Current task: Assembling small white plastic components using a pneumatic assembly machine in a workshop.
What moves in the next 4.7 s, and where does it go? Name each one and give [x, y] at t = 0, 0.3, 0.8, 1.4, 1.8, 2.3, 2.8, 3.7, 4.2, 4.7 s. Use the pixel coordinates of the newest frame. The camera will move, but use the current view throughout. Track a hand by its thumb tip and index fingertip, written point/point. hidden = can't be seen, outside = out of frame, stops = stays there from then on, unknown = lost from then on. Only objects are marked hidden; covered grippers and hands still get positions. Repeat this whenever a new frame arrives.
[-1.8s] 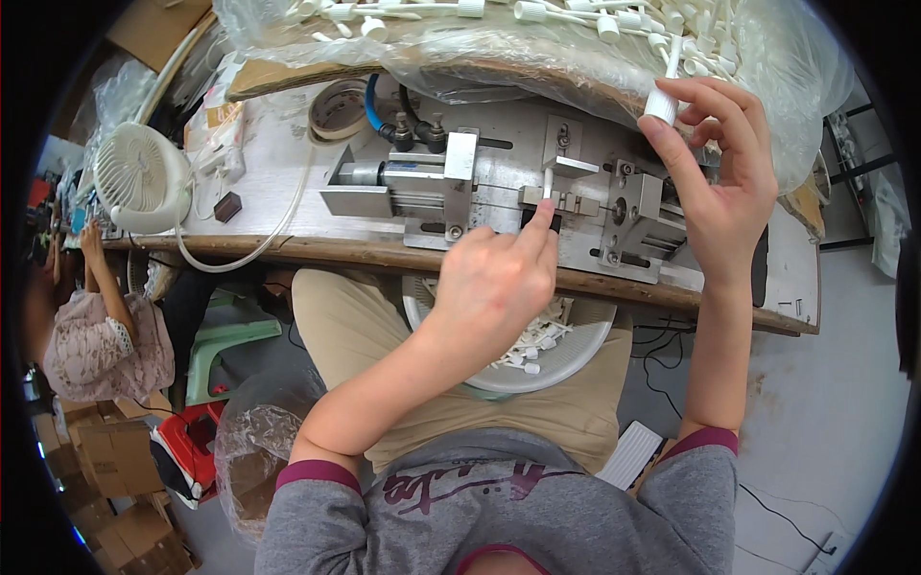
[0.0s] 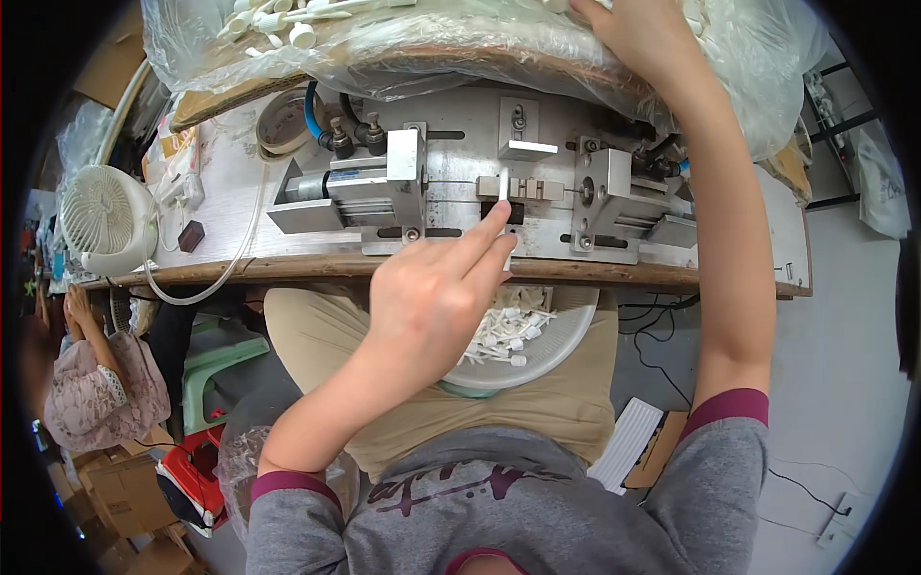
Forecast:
white plastic stemmed cap: [504, 194] [500, 174] hidden hidden hidden hidden hidden hidden hidden hidden
white plastic stemmed cap: hidden hidden hidden hidden hidden hidden hidden [640, 16] [541, 218] [507, 203]
left hand: [496, 274]/[506, 241] [493, 258]/[498, 234] [558, 252]/[549, 249] [537, 337]/[539, 313] unknown
right hand: outside [568, 18]/outside [620, 9]/outside outside outside outside outside [648, 31]/[645, 10] [534, 267]/[545, 236] [508, 268]/[511, 244]

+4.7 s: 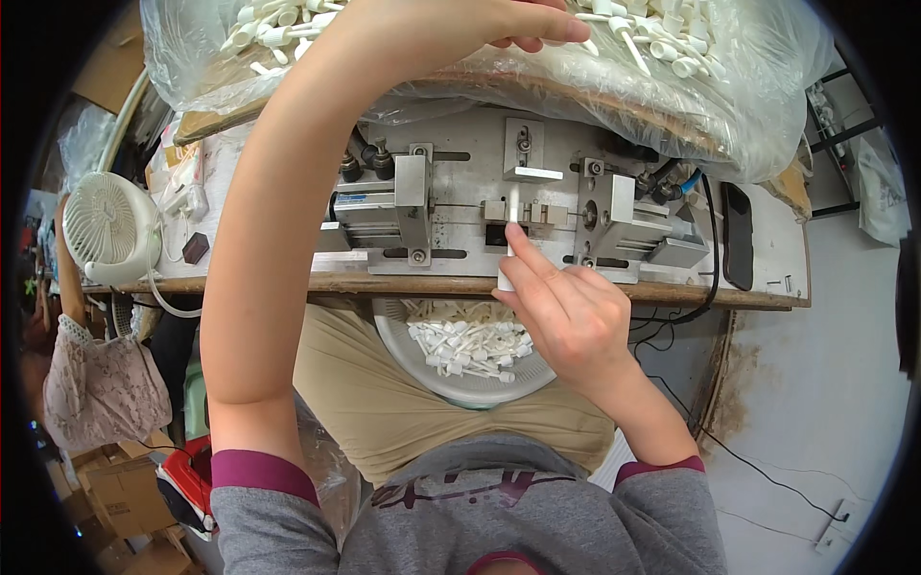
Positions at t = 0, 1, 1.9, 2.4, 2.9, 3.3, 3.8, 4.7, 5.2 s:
white plastic stemmed cap: [589, 43] [500, 239] [511, 236] hidden hidden hidden hidden hidden hidden
white plastic stemmed cap: hidden [563, 19] [571, 218] [507, 200] [505, 259] hidden hidden hidden hidden
white plastic stemmed cap: hidden hidden hidden hidden [376, 88] [397, 109] [632, 73] [506, 234] [510, 199]
white plastic stemmed cap: hidden hidden hidden hidden hidden hidden [510, 216] [484, 316] hidden
left hand: [574, 29]/[541, 20] [482, 305]/[501, 260] [489, 193]/[497, 155] outside outside outside [508, 296]/[513, 265] outside [477, 2]/outside
right hand: [512, 289]/[516, 266] [573, 53]/[586, 31] [555, 267]/[568, 230] [522, 282]/[522, 271] [551, 13]/[563, 6] [435, 127]/[431, 119] [606, 89]/[609, 27] [527, 295]/[524, 274] [519, 281]/[521, 256]

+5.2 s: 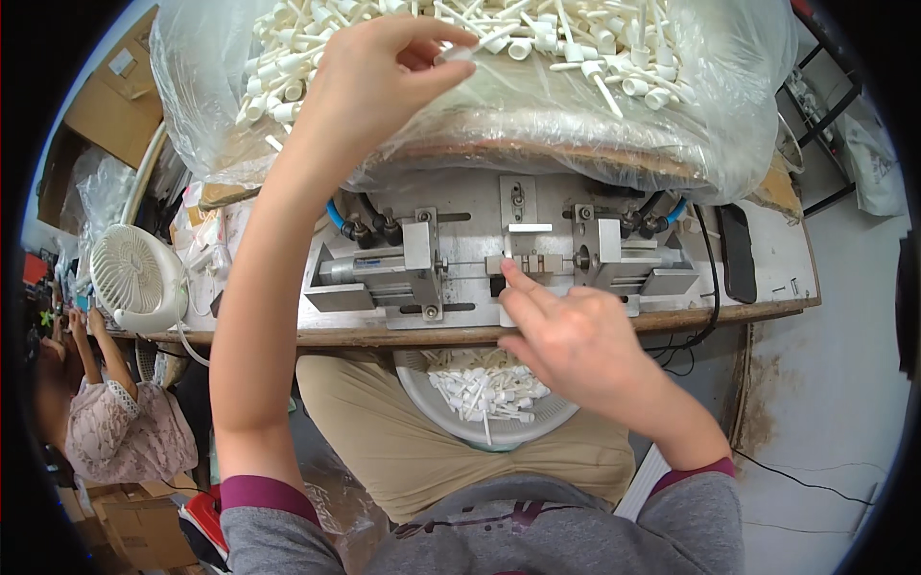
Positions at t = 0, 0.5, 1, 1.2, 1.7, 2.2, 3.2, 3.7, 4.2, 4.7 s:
white plastic stemmed cap: [456, 55] [516, 279] [510, 248] [508, 248] [510, 303] hidden hidden hidden hidden hidden
white plastic stemmed cap: hidden hidden [538, 69] [534, 61] [628, 45] [569, 297] [577, 267] [506, 250] [504, 286] hidden
white plastic stemmed cap: hidden hidden hidden hidden hidden [520, 267] [506, 252] hidden hidden hidden
white plastic stemmed cap: hidden hidden [436, 84] [436, 84] [436, 84] [436, 84] [436, 84] [456, 92] [479, 276] [508, 253]
left hand: [458, 74]/[453, 55] [511, 338]/[514, 303] [510, 330]/[514, 304] [510, 329]/[511, 304] [528, 240]/[504, 162] [486, 276]/[510, 235] [514, 328]/[518, 298] [465, 98]/[449, 86] [480, 327]/[484, 282] [506, 328]/[512, 302]
right hand: [523, 325]/[522, 303] [526, 38]/[508, 12] [526, 77]/[525, 54] [539, 72]/[539, 66] [653, 45]/[628, 39] [614, 267]/[585, 257] [575, 323]/[586, 279] [527, 326]/[526, 316] [539, 204]/[542, 174] [530, 90]/[522, 79]

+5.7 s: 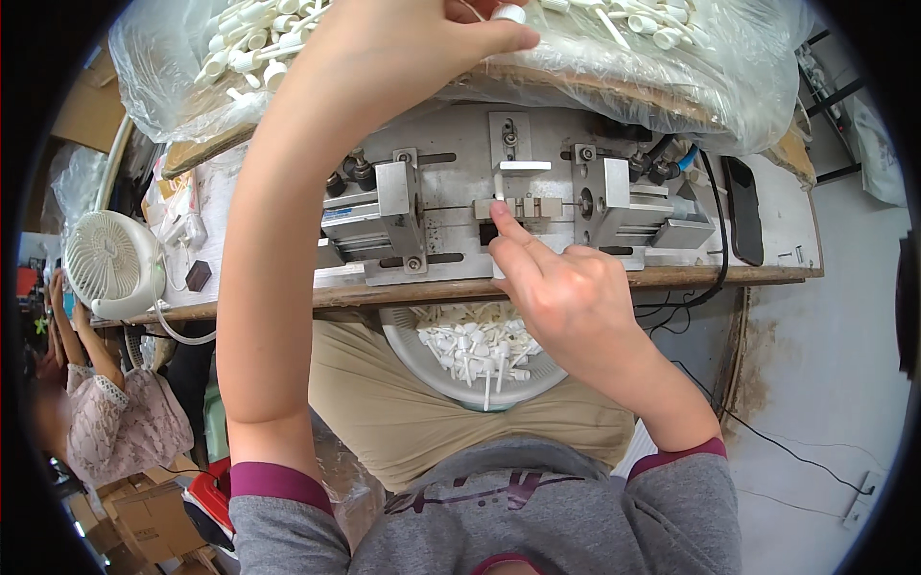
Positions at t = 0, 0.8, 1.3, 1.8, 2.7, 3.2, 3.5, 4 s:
white plastic stemmed cap: [507, 14] [508, 193] [503, 234] hidden hidden hidden hidden hidden
white plastic stemmed cap: hidden hidden [548, 189] [499, 192] hidden hidden hidden hidden
white plastic stemmed cap: hidden hidden hidden outside [503, 196] [504, 236] [504, 236] hidden
white plastic stemmed cap: hidden hidden hidden hidden [568, 4] [576, 85] [522, 238] [501, 191]
left hand: [527, 45]/[519, 19] [503, 284]/[512, 254] [487, 186]/[490, 136] [414, 2]/outside [502, 283]/[510, 252] [506, 211]/[503, 172] outside [494, 8]/outside
right hand: [520, 281]/[521, 264] [479, 30]/[533, 32] [549, 249]/[555, 212] [520, 282]/[518, 261] [552, 16]/[559, 1] [571, 136]/[571, 88] [532, 286]/[536, 260] [512, 283]/[515, 255]

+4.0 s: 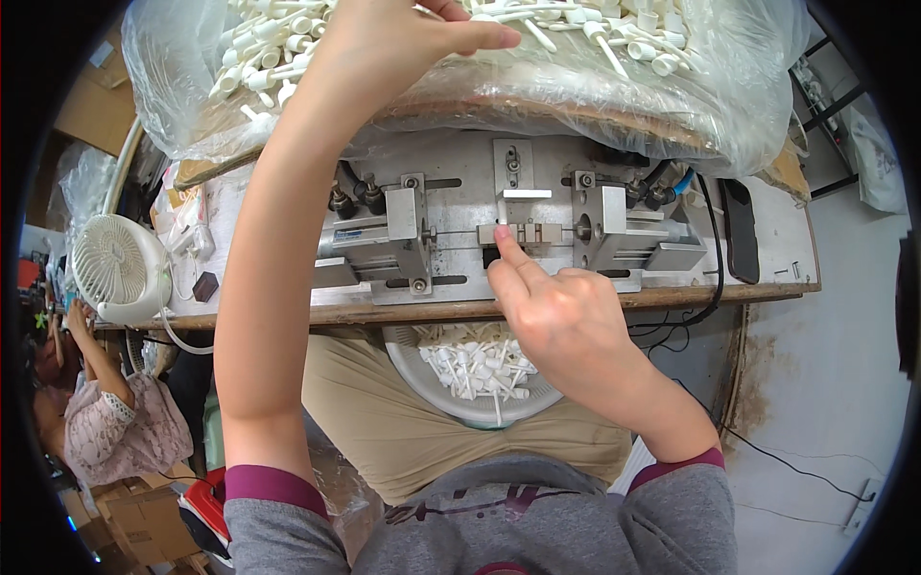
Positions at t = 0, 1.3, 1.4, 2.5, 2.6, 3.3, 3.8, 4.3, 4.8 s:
white plastic stemmed cap: [489, 17] [502, 247] [502, 247] hidden hidden hidden hidden hidden hidden
white plastic stemmed cap: hidden [590, 88] [574, 123] [504, 226] [501, 243] hidden hidden hidden hidden
white plastic stemmed cap: hidden [632, 88] [620, 118] [608, 275] [585, 294] [504, 227] [515, 300] hidden hidden
white plastic stemmed cap: hidden [709, 65] [699, 86] [657, 312] [627, 338] [604, 268] [535, 267] [512, 262] [502, 355]
left hand: [498, 40]/[468, 19] [531, 254]/[518, 161] [532, 253]/[517, 153] [511, 312]/[513, 273] [529, 337]/[534, 284] [502, 306]/[513, 273] [498, 370]/[506, 345] [528, 406]/[547, 356] [437, 432]/[422, 392]
right hand: [512, 305]/[515, 279] [650, 78]/[611, 73] [637, 101]/[595, 99] [597, 273]/[605, 246] [580, 313]/[583, 277] [553, 324]/[588, 262] [535, 311]/[535, 286] [519, 295]/[516, 272] [518, 376]/[509, 353]

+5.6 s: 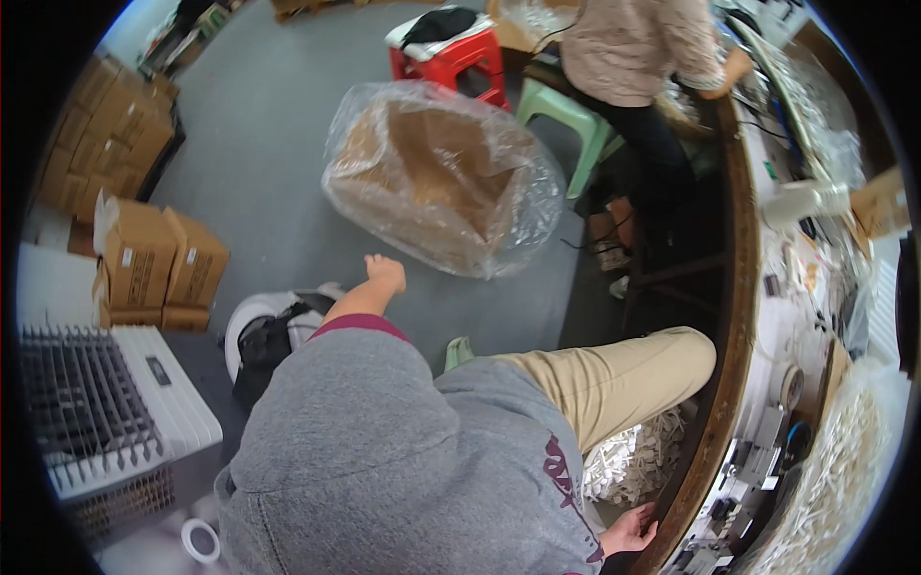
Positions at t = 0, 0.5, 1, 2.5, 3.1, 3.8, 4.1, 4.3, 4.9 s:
black mesh pouch with cabled device: [263, 352] [263, 352] [263, 352] [328, 327] [330, 326] [333, 329] [333, 330] [334, 326] [329, 315]
white plastic stool: [281, 323] [291, 317] [299, 327] [355, 303] stops
left hand: [396, 285]/[390, 272] [338, 315]/[325, 305] [333, 351]/[327, 324] [354, 314]/[330, 302] [331, 325]/[336, 297] [329, 338]/[356, 312] [332, 340]/[359, 310] [336, 343]/[360, 307] [331, 318]/[335, 272]
right hand: [658, 521]/[661, 513] [669, 537]/[672, 524] stops

